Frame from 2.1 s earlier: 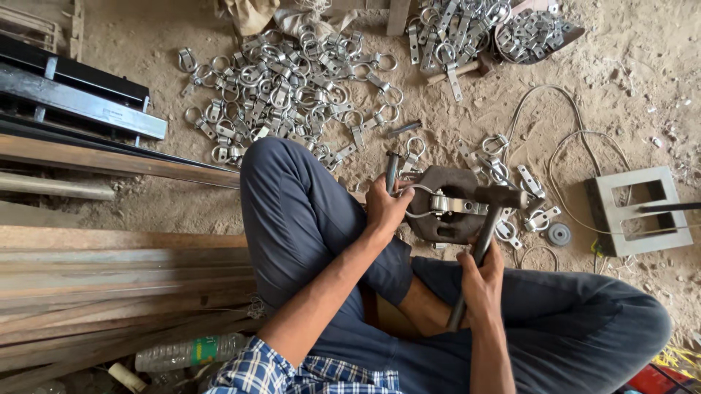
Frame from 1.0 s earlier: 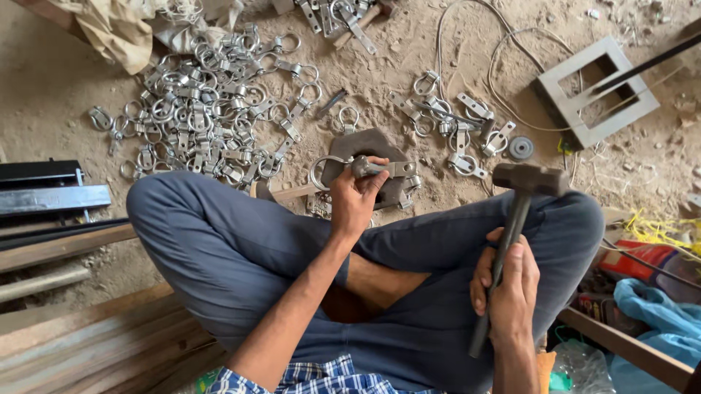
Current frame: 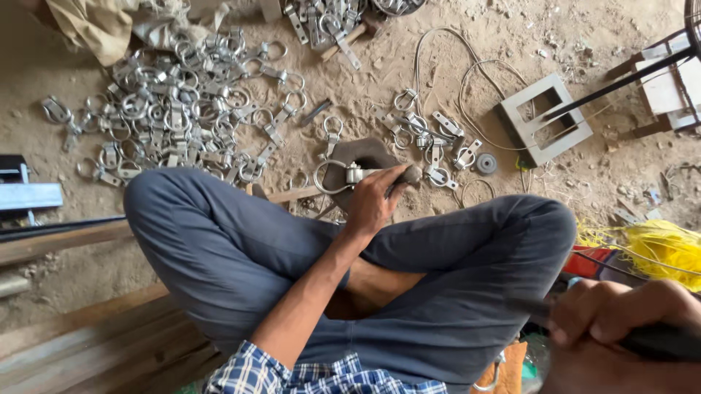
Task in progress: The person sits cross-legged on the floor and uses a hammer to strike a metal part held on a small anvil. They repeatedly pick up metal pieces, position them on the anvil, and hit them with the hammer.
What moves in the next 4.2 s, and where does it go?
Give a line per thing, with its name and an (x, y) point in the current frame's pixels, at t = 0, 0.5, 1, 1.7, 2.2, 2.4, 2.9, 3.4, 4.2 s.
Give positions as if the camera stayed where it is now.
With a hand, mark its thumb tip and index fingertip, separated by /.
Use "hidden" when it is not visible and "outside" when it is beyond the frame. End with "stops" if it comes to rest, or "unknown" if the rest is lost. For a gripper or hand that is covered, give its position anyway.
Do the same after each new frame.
hammer: (652, 341) (475, 234) (473, 237) (467, 242) (490, 230) (640, 314) (503, 239) (484, 242) (472, 231)
steel punch: (404, 180) (403, 178) (402, 182) (377, 164) (401, 172) (405, 167) (398, 163) (371, 176) (399, 175)
left hand: (408, 185)/(406, 165) (406, 189)/(404, 166) (409, 188)/(404, 168) (397, 164)/(394, 158) (407, 176)/(401, 156) (407, 174)/(402, 156) (405, 171)/(399, 155) (393, 176)/(390, 166) (402, 184)/(401, 165)
right hand: (560, 299)/(548, 265) (478, 253)/(451, 260) (480, 247)/(454, 257) (475, 249)/(448, 259) (486, 247)/(464, 256) (500, 253)/(478, 257) (497, 256)/(470, 267) (487, 253)/(463, 262) (476, 246)/(455, 256)

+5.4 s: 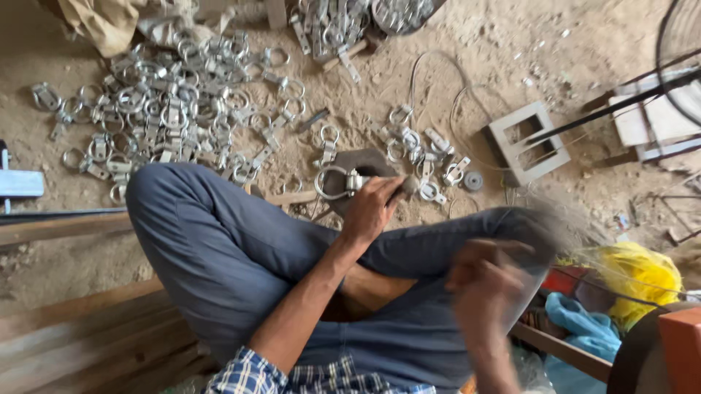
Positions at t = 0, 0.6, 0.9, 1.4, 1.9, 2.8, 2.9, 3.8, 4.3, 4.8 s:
hammer: (515, 252) (456, 252) (450, 251) (453, 249) (445, 247) (409, 229) (437, 219) (437, 228) (427, 220) (419, 211)
steel punch: (402, 188) (375, 231) (278, 376) (269, 366) stops
metal strap bracket with ring: (355, 183) (355, 183) (355, 183) (355, 183) (366, 186) (344, 199) (346, 195) (355, 199) stops
left hand: (403, 197)/(403, 177) (378, 248)/(370, 239) (262, 389)/(263, 362) (323, 311)/(318, 289) (327, 197)/(331, 192) (317, 189)/(317, 186) (317, 189)/(316, 185) (322, 217)/(338, 209) (324, 215)/(338, 209) (322, 212)/(333, 207)
right hand: (478, 257)/(464, 262) (464, 266)/(446, 282) (459, 266)/(441, 285) (460, 267)/(444, 284) (446, 267)/(437, 276) (410, 241)/(407, 250) (432, 238)/(424, 251) (433, 248)/(430, 259) (422, 237)/(420, 246) (412, 237)/(420, 246)

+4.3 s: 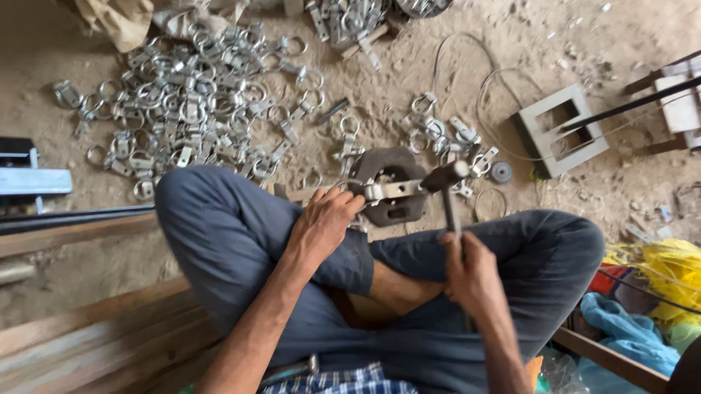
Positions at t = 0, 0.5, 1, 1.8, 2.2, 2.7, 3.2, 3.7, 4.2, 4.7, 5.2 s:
hammer: (452, 219) (445, 211) (514, 200) (434, 220) (488, 201) (451, 221) (487, 201) (458, 190) (486, 177) (435, 177) (412, 180)
metal strap bracket with ring: (377, 192) (373, 191) (371, 188) (362, 193) (372, 189) (366, 178) (364, 188) (367, 184) (347, 167) stops
left hand: (341, 212)/(356, 206) (339, 209)/(350, 204) (339, 208)/(349, 204) (343, 204)/(351, 204) (344, 205)/(354, 203) (350, 188)/(349, 183) (343, 177)/(342, 180) (340, 172)/(338, 174) (322, 151)/(322, 158) (325, 153)/(323, 156) (334, 159)/(324, 151)
right hand: (446, 237)/(444, 246) (437, 239)/(445, 248) (467, 237)/(469, 245) (431, 240)/(427, 247) (465, 238)/(462, 246) (446, 239)/(441, 257) (467, 234)/(467, 249) (450, 218)/(456, 235) (456, 208)/(456, 218) (428, 207)/(436, 220) (410, 209)/(423, 209)

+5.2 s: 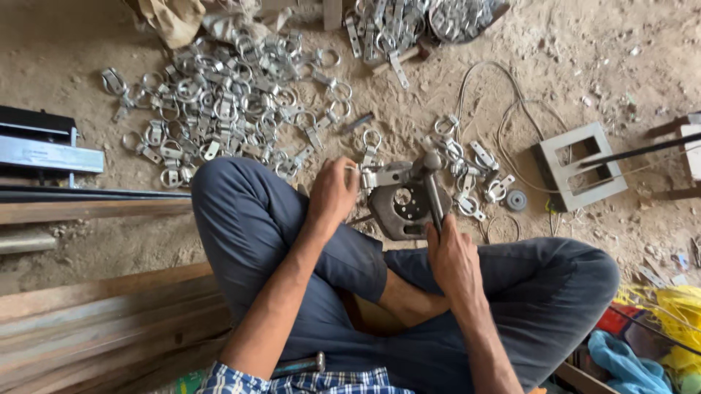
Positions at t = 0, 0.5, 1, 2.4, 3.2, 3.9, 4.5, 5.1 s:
hammer: (434, 199) (496, 171) (465, 165) (438, 188) (466, 225) (466, 229) (464, 231) (473, 228)
metal strap bracket with ring: (373, 178) (374, 180) (375, 185) (373, 185) (388, 190) (395, 206) stops
left hand: (359, 171)/(351, 162) (374, 198)/(364, 168) (369, 203)/(365, 167) (362, 203)/(363, 169) (378, 191)/(372, 191) (383, 203)/(359, 184) stops
right hand: (428, 227)/(441, 229) (488, 194)/(498, 197) (476, 188)/(487, 183) (454, 204)/(466, 200) (466, 250)/(478, 255) (452, 259)/(462, 268) (452, 263)/(460, 275) (456, 261)/(461, 276)

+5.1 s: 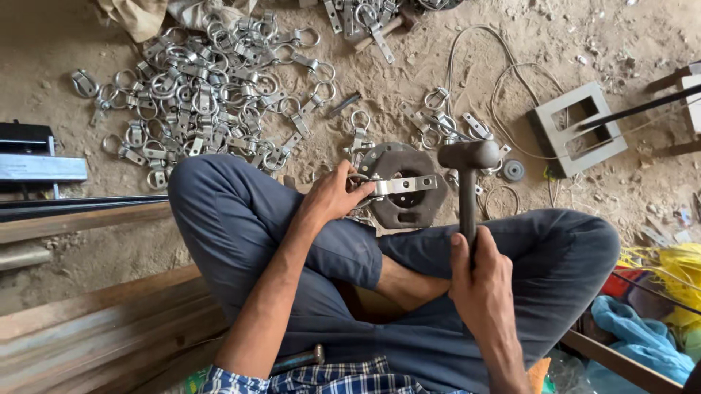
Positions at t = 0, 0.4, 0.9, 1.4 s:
hammer: (468, 204) (457, 224) (466, 229) (478, 213)
left hand: (372, 187)/(351, 173) (373, 209)/(358, 163) (359, 167)/(354, 175) (359, 169)/(352, 174)
right hand: (452, 239)/(459, 254) (449, 243)/(447, 262) (460, 246)/(452, 259) (466, 241)/(467, 249)

